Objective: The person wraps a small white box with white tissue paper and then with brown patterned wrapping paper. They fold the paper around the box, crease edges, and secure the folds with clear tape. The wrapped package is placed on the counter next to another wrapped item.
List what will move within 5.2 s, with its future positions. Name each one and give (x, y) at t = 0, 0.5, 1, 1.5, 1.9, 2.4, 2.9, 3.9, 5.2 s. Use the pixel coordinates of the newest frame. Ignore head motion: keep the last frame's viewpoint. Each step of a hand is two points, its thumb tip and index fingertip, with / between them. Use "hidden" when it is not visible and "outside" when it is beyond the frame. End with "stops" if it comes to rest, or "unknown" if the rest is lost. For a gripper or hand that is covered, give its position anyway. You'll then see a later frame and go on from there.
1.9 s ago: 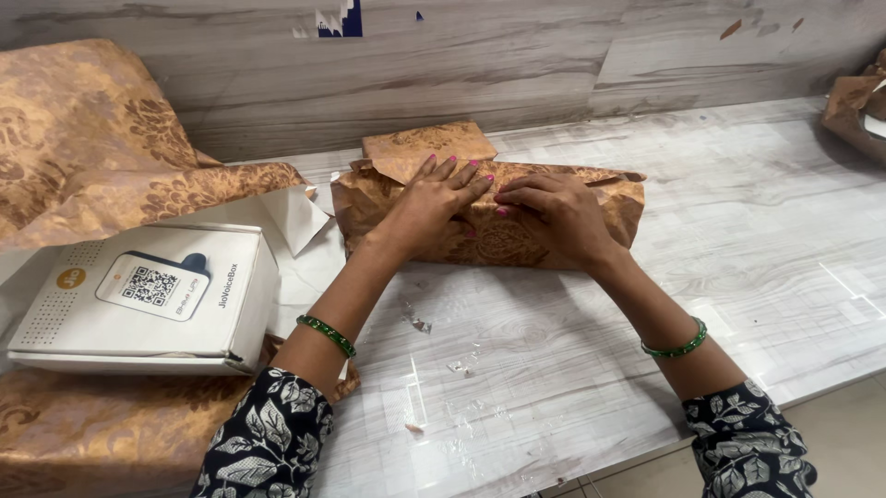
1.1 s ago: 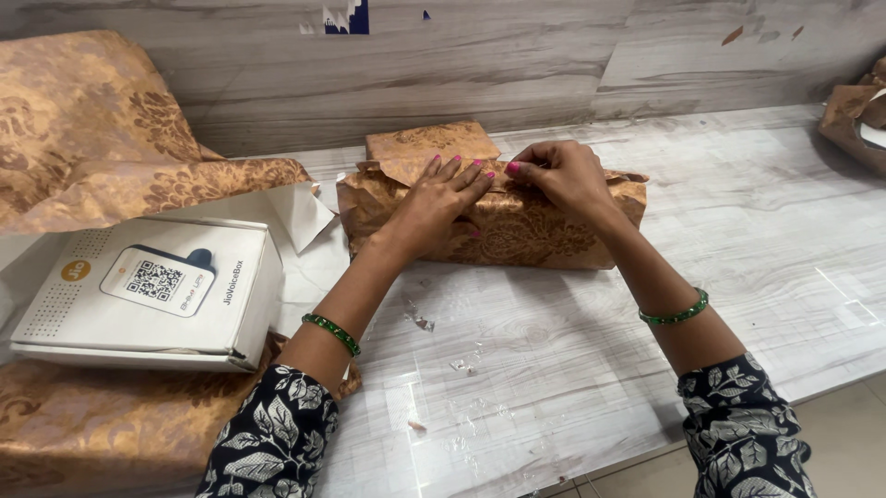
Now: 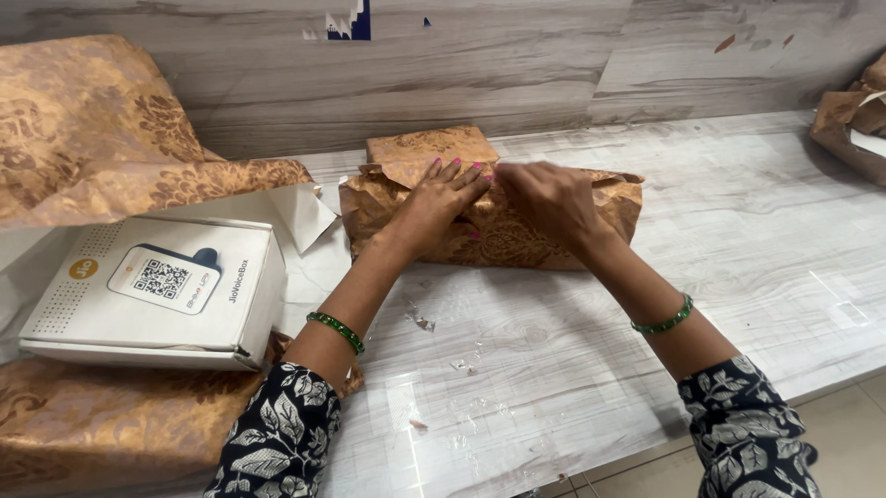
left hand: (477, 237)/(490, 179) (480, 233)/(492, 165) (473, 236)/(493, 187) (473, 240)/(494, 187) (476, 242)/(504, 188) (478, 241)/(506, 186) (470, 235)/(516, 188) (492, 231)/(513, 192) (507, 214)/(523, 165)
right hand: (496, 180)/(500, 169) (505, 215)/(494, 204) (503, 248)/(490, 214) (528, 224)/(527, 204) (533, 189)/(534, 186) (542, 179)/(544, 179) (529, 192)/(533, 189) (544, 181)/(545, 158) (557, 199)/(568, 186)

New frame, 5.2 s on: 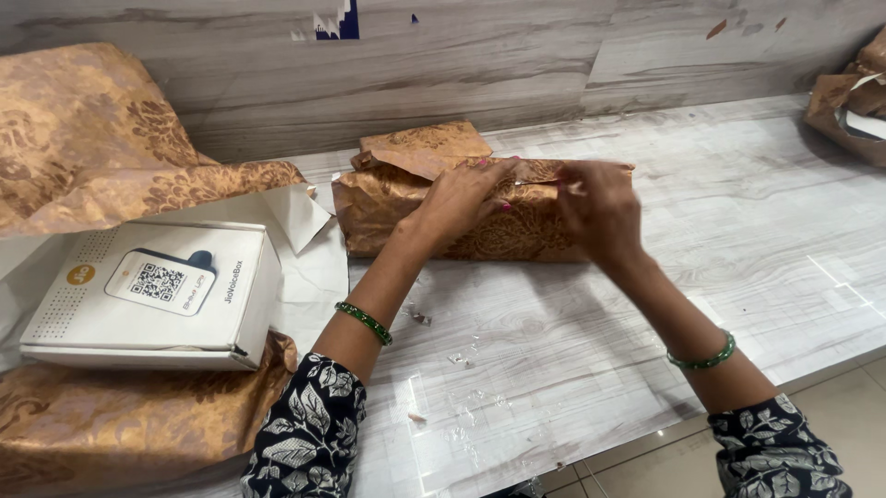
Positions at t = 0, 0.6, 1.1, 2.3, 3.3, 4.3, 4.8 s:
left hand: (502, 206)/(516, 157) (499, 205)/(519, 171) (500, 210)/(518, 155) (482, 218)/(502, 175) (495, 195)/(496, 191) (499, 188)/(501, 183) (484, 185)/(499, 175)
right hand: (551, 189)/(562, 177) (537, 166)/(539, 161) (555, 172)/(549, 160) (547, 174)/(537, 161) (532, 182)/(523, 182) (529, 166)/(520, 164) (529, 167)/(519, 163)

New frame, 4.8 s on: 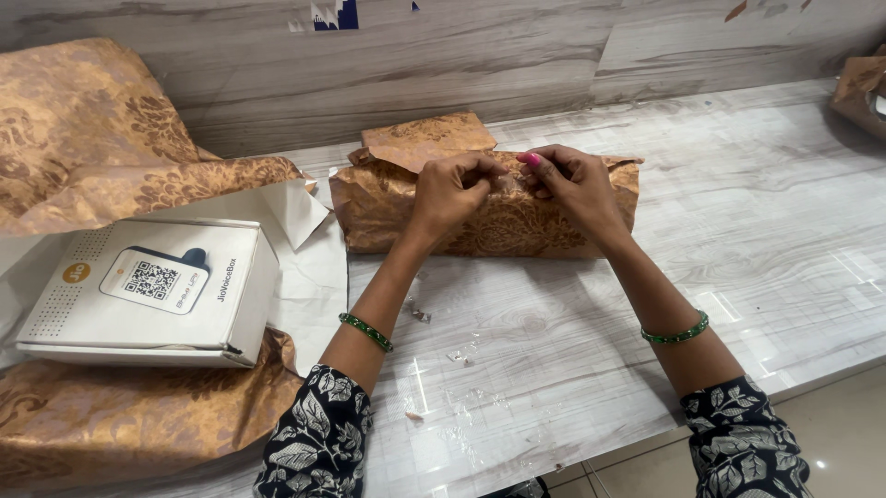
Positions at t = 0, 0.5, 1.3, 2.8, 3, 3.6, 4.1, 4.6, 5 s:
left hand: (486, 180)/(501, 169) (497, 165)/(497, 159) (496, 166)/(498, 161) (490, 192)/(493, 157) (489, 197)/(499, 184) (490, 205)/(501, 202) (491, 204)/(495, 205) (492, 204)/(498, 203) (492, 201)/(500, 199)
right hand: (532, 161)/(522, 158) (499, 190)/(521, 157) (517, 188)/(511, 159) (508, 188)/(504, 150) (508, 185)/(501, 149) (505, 175)/(500, 141) (509, 170)/(494, 145) (508, 176)/(509, 138) (504, 171)/(511, 135)

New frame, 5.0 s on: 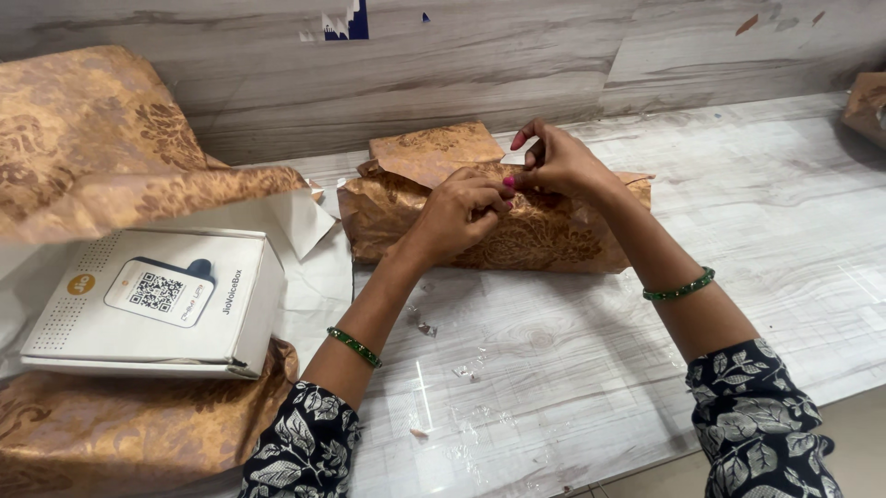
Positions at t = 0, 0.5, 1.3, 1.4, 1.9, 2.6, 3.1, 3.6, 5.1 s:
long box partly wrapped in brown patterned paper: (496, 219) (492, 218) (492, 218) (490, 221) (491, 222) (494, 239) (481, 244) (474, 274) (513, 253)
left hand: (498, 214)/(505, 212) (493, 211)/(502, 196) (501, 225)/(497, 151) (496, 226)/(503, 160) (491, 227)/(500, 190) (454, 263)/(480, 243) (423, 274)/(428, 260) (424, 270)/(386, 238) (463, 336)/(430, 264)
right hand: (510, 183)/(517, 148) (537, 224)/(522, 205) (507, 236)/(501, 203) (505, 232)/(499, 203) (502, 247)/(521, 188) (635, 216)/(596, 216) (570, 256)/(545, 227) (552, 245)/(530, 231) (510, 255)/(499, 230)

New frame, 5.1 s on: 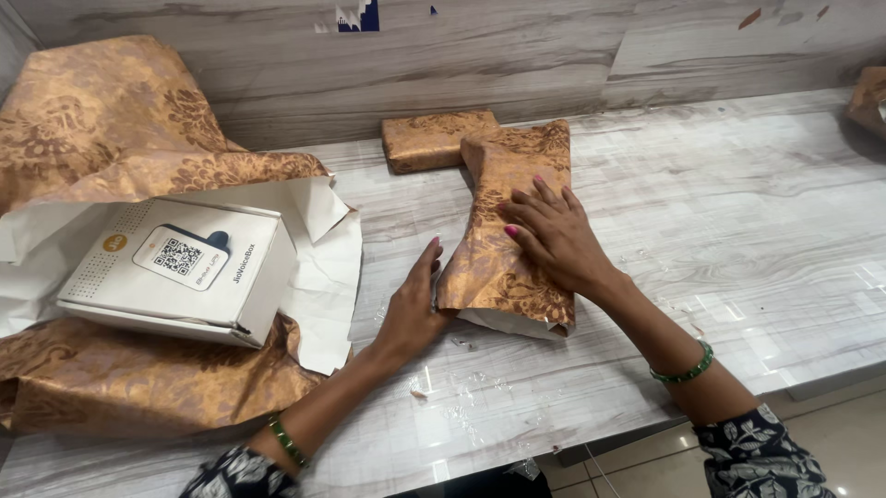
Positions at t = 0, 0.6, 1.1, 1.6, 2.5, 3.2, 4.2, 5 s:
long box partly wrapped in brown patterned paper: (515, 228) (519, 227) (520, 229) (519, 228) (522, 227) (523, 228) (529, 220) (528, 213)
left hand: (464, 307)/(435, 236) (452, 278)/(450, 241) (443, 300)/(451, 261) (443, 285)/(433, 268) (458, 274)/(451, 278) (475, 289)/(463, 290) (529, 306)/(540, 287) (553, 283)/(541, 272)
right hand: (512, 229)/(503, 207) (484, 244)/(479, 211) (467, 258)/(475, 213) (467, 269)/(465, 213) (469, 261)/(473, 218) (510, 249)/(498, 232) (567, 282)/(591, 295) (576, 280)/(559, 284)

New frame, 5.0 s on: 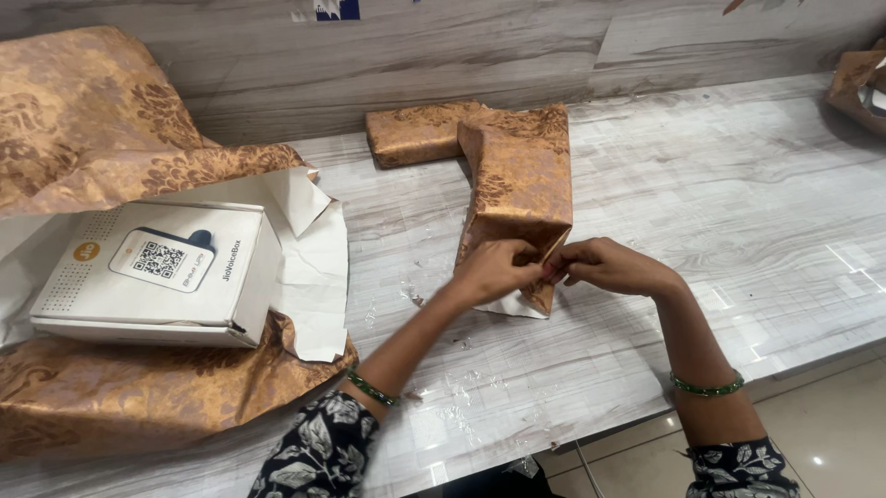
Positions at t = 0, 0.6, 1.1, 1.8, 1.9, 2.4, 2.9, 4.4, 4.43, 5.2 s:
left hand: (544, 275)/(532, 264) (540, 278)/(533, 266) (511, 286)/(522, 277) (522, 278)/(509, 257) (517, 273)/(510, 259) (526, 282)/(524, 259) (533, 277)/(523, 271) (491, 294)/(529, 278) (493, 296)/(529, 282) (529, 281)/(508, 283)
right hand: (567, 271)/(549, 276) (541, 271)/(528, 252) (548, 277)/(537, 264) (534, 266)/(533, 241) (531, 265)/(531, 228) (543, 260)/(528, 222) (540, 255)/(528, 218) (551, 283)/(541, 280) (550, 284)/(540, 281) (533, 270)/(533, 214)

